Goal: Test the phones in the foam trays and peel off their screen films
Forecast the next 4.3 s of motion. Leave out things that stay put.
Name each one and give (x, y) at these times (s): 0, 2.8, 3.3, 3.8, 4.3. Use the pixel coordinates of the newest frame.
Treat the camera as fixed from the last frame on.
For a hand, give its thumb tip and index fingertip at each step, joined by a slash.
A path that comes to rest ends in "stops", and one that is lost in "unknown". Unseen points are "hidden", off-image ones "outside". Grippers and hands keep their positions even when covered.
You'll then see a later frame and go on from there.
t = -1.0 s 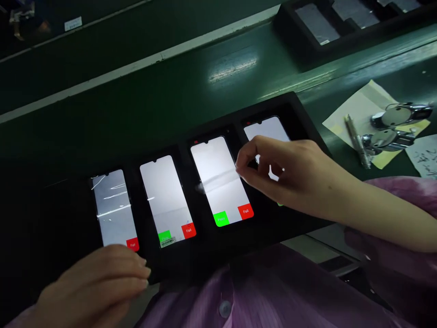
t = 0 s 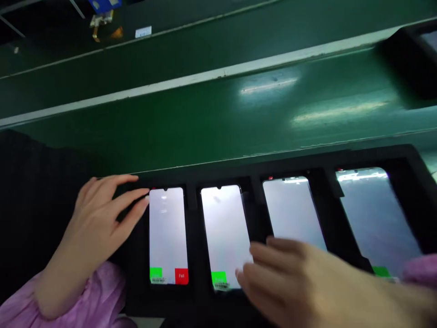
clear screen film with label: (168, 236) hidden (167, 248) (168, 181) (172, 183)
left hand: (146, 204)/(151, 194) (131, 234)/(133, 239) (123, 197)/(130, 184) (116, 285)/(119, 275) (139, 302)/(124, 272)

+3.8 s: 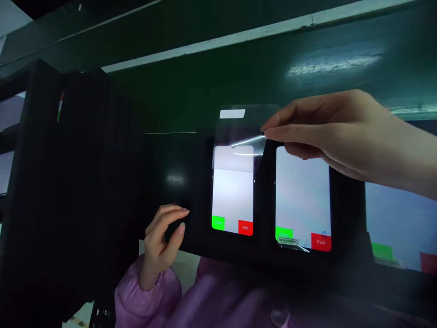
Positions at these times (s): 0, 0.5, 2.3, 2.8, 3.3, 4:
clear screen film with label: (242, 138) (247, 142) (236, 198) hidden hidden hidden
left hand: (181, 223)/(187, 214) (201, 241)/(189, 214) (227, 249)/(225, 231) (313, 229)/(297, 184) (230, 216)/(222, 186) (289, 264)/(311, 244)
right hand: (262, 131)/(263, 137) (267, 142)/(268, 147) unknown

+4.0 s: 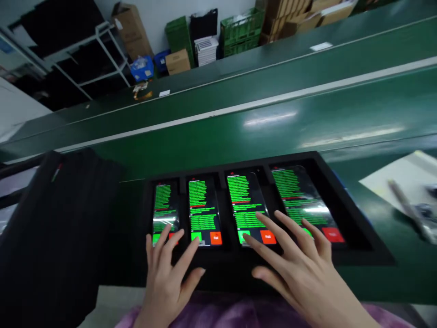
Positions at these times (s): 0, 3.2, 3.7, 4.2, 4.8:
left hand: (192, 258)/(196, 237) (160, 260)/(157, 238) unknown
right hand: (254, 264)/(247, 236) (326, 236)/(309, 223) (329, 233)/(314, 226) (309, 221)/(297, 207) (274, 245)/(261, 234)

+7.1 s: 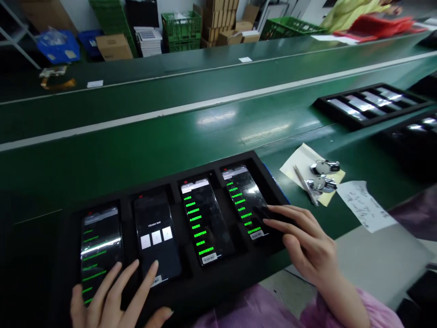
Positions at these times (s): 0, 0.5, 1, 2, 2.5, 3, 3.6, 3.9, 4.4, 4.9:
black smartphone: (249, 201) (249, 201) (249, 201) (249, 201) (249, 201) (249, 201) (257, 201) (258, 199) (261, 195) (264, 192)
right hand: (282, 229)/(265, 222) (282, 232)/(263, 221) (256, 255)/(238, 232) (151, 295)/(150, 269) (179, 279)/(160, 260) (272, 188)/(257, 181) (252, 174)/(250, 162) unknown

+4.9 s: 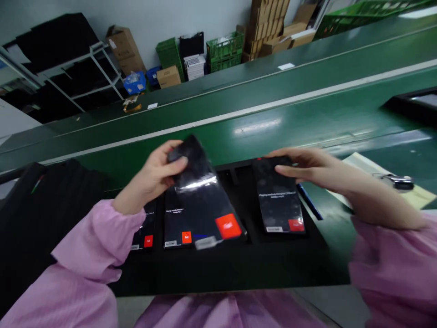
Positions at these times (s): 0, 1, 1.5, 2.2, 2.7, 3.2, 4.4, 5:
black smartphone: (203, 192) (221, 206) stops
black smartphone: (279, 195) (270, 202) stops
right hand: (272, 166)/(262, 161) (305, 247)/(281, 237) (293, 244)/(272, 224) (216, 256)/(215, 237) (261, 250)/(238, 228) (258, 196)/(250, 185) (182, 230)/(181, 220) (218, 189)/(220, 179)

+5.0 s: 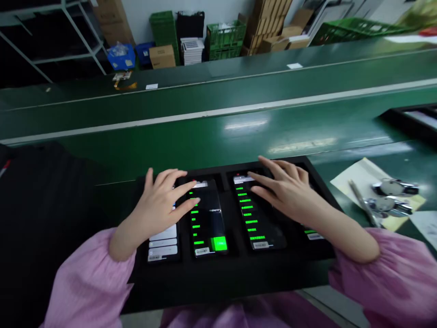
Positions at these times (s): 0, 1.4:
left hand: (188, 200)/(190, 187) (153, 219)/(154, 203)
right hand: (258, 192)/(251, 179) (284, 198)/(270, 190)

